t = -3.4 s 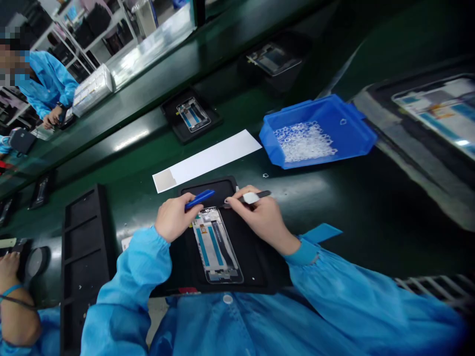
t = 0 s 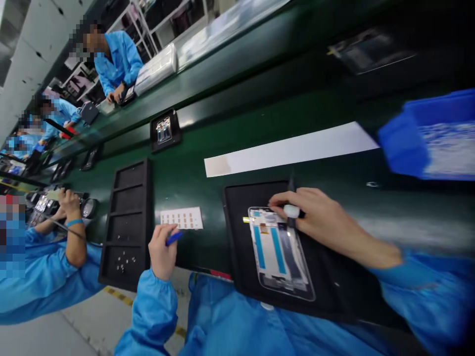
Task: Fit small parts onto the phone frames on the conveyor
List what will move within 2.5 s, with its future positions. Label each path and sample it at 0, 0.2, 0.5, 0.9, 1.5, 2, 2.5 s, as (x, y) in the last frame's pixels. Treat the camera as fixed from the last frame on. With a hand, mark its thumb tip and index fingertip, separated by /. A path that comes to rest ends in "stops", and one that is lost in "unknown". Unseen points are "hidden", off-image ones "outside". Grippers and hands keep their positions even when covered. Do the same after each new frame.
blue plastic pry tool: (174, 238) (139, 245) (149, 242) (228, 250) outside (408, 57) (256, 214)
black tweezers with white pad: (292, 206) (289, 203) (272, 196) (242, 207) (352, 191) (393, 178) (337, 193)
left hand: (175, 230)/(178, 229) (141, 232)/(159, 238) (156, 225)/(168, 239) (231, 223)/(234, 214) (472, 101)/outside outside/(461, 81) (272, 209)/(278, 201)
right hand: (278, 207)/(273, 208) (273, 205)/(267, 204) (243, 201)/(252, 196) (225, 213)/(228, 205) (317, 185)/(332, 178) (369, 168)/(346, 170) (315, 186)/(310, 182)

